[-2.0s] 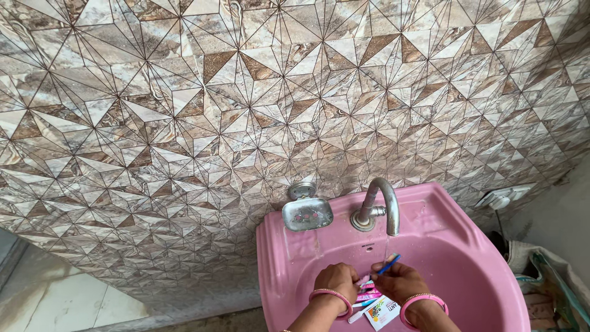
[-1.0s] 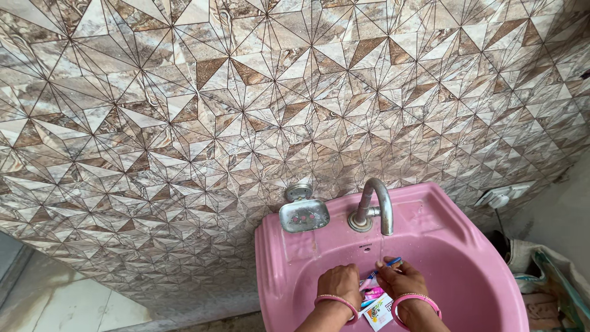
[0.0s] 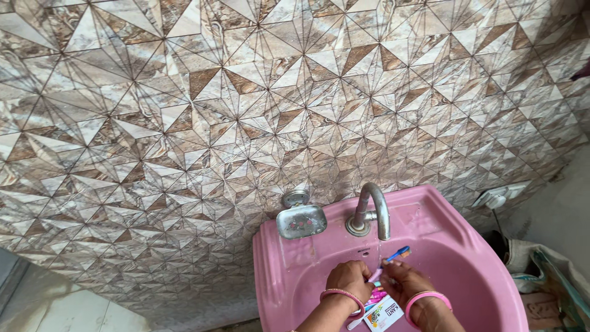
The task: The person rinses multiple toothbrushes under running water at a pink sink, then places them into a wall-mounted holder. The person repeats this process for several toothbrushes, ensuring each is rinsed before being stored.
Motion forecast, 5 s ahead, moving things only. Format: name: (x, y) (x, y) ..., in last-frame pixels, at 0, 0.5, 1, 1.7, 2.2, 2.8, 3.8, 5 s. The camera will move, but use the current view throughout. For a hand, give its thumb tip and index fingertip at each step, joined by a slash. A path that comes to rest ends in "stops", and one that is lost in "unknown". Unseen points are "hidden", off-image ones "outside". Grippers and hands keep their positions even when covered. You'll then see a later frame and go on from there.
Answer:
blue and pink toothbrush: (382, 267) (398, 264) (398, 267) (378, 273) (376, 279) (376, 281) (400, 281) outside
left hand: (373, 287)/(368, 279) (377, 277)/(375, 276) (378, 271)/(378, 268) (369, 280)/(368, 277) (363, 289)/(364, 284) (354, 300)/(356, 292) (354, 315)/(357, 301) (156, 205)/(173, 163)
right hand: (388, 267)/(384, 264) (411, 261)/(406, 258) (405, 267)/(403, 269) (386, 270)/(382, 274) (379, 276)/(379, 280) (374, 280)/(374, 281) (418, 269)/(419, 268) outside

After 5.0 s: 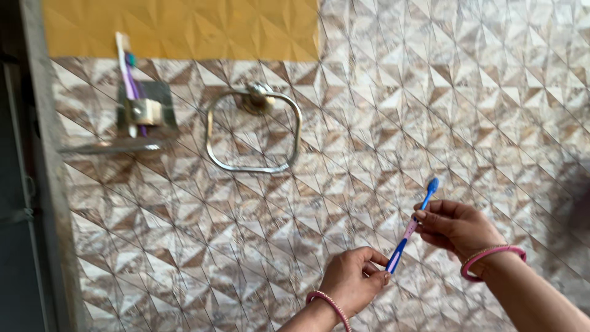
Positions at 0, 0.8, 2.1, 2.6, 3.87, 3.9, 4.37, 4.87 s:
blue and pink toothbrush: (411, 227) (263, 106) (164, 95) (165, 100) (159, 105) (159, 105) hidden hidden
purple and green toothbrush: hidden hidden (235, 189) (235, 176) (316, 267) (47, 54) hidden hidden
left hand: (387, 276)/(385, 267) (221, 189)/(220, 180) (192, 195)/(190, 160) (186, 194)/(182, 154) (326, 278)/(320, 233) (334, 286)/(328, 241) outside outside
right hand: (423, 214)/(420, 213) (272, 88)/(270, 91) (161, 82)/(170, 80) (169, 91)/(177, 86) (333, 234)/(330, 230) (340, 241)/(337, 237) outside outside

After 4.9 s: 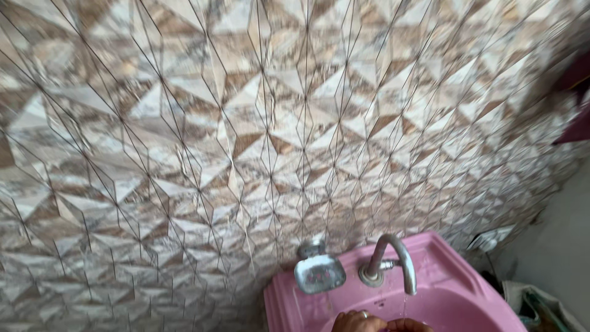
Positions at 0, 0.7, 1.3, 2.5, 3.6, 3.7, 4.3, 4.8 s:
purple and green toothbrush: hidden hidden hidden hidden (405, 323) (405, 323) outside outside
left hand: (383, 331)/(380, 324) (368, 331)/(367, 324) outside/(377, 328) outside/(378, 330) outside outside outside outside
right hand: (387, 328)/(386, 322) outside/(372, 331) (391, 326)/(395, 317) (387, 322)/(387, 323) (387, 322)/(385, 322) (387, 326)/(385, 324) (394, 318)/(390, 317) (390, 316)/(389, 315)

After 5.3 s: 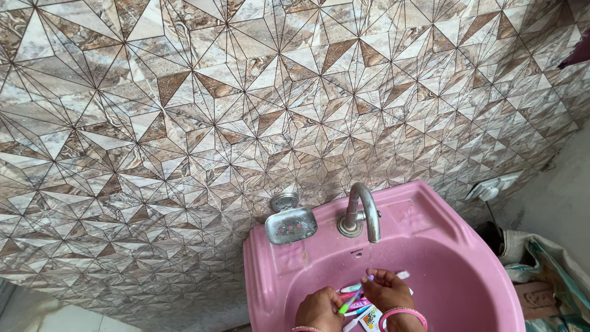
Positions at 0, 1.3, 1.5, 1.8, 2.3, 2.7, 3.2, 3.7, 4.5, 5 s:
purple and green toothbrush: (348, 304) (351, 309) (352, 305) (350, 300) (357, 295) (368, 280) (374, 278) (377, 273) (382, 272) (371, 281)
left hand: (342, 318)/(338, 307) (348, 327)/(340, 307) (351, 320)/(347, 303) (352, 317)/(348, 301) (359, 302)/(353, 295) (375, 281)/(367, 277) (376, 283)/(374, 282) (355, 291)/(357, 289) (368, 279)/(361, 282) (357, 296)/(352, 298)
right hand: (365, 276)/(367, 273) (372, 271)/(372, 276) (371, 271)/(370, 273) (363, 280)/(370, 272) (377, 276)/(376, 276) (378, 270)/(377, 269) (397, 255)/(395, 250) (411, 249)/(410, 246) (374, 277)/(369, 275) (382, 271)/(382, 274)

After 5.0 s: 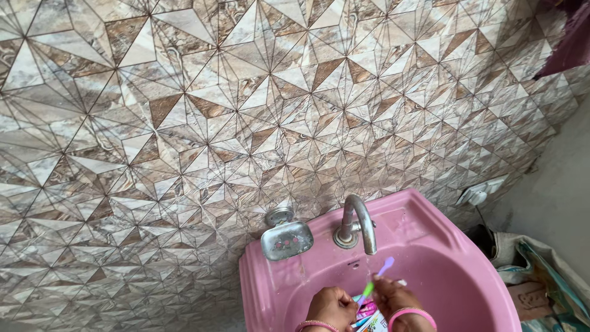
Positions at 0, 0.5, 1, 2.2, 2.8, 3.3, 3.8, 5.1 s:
purple and green toothbrush: (369, 289) (363, 296) (362, 296) (361, 293) (370, 274) (390, 263) (371, 275) (351, 303)
left hand: (356, 305)/(352, 308) (350, 324)/(342, 314) (352, 325)/(343, 314) (350, 324)/(340, 311) (356, 289)/(354, 285) (373, 268)/(371, 268) (361, 282)/(363, 282) (336, 309)/(342, 305)
right hand: (379, 279)/(379, 281) (376, 282)/(378, 282) (371, 288)/(369, 287) (363, 292)/(363, 287) (370, 282)/(366, 275) (384, 266)/(383, 267) (378, 270)/(373, 271) (370, 286)/(378, 280)

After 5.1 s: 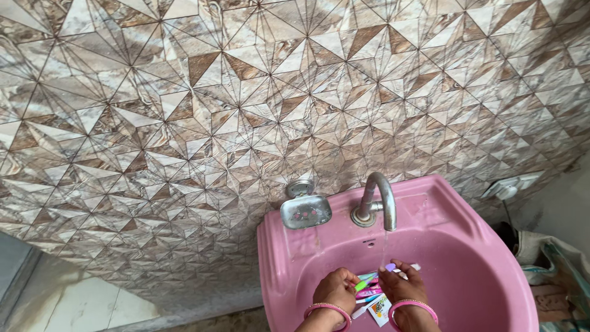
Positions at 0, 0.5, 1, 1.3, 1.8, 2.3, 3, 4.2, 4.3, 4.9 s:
purple and green toothbrush: (363, 283) (350, 284) (355, 281) (362, 281) (365, 285) (363, 285) (364, 281) (405, 268) (400, 270) (382, 273)
left hand: (348, 287)/(354, 283) (340, 292)/(342, 285) (348, 289)/(346, 286) (354, 289)/(353, 285) (360, 294)/(356, 288) (360, 295)/(354, 286) (360, 293)/(353, 285) (387, 267)/(385, 260) (391, 264)/(388, 257) (388, 257)/(386, 252)
right hand: (385, 269)/(393, 265) (381, 265)/(381, 262) (388, 259)/(383, 258) (382, 264)/(382, 257) (383, 262)/(386, 257) (388, 255)/(384, 257) (374, 269)/(375, 263) (417, 262)/(411, 272) (412, 271)/(403, 280) (388, 265)/(388, 258)

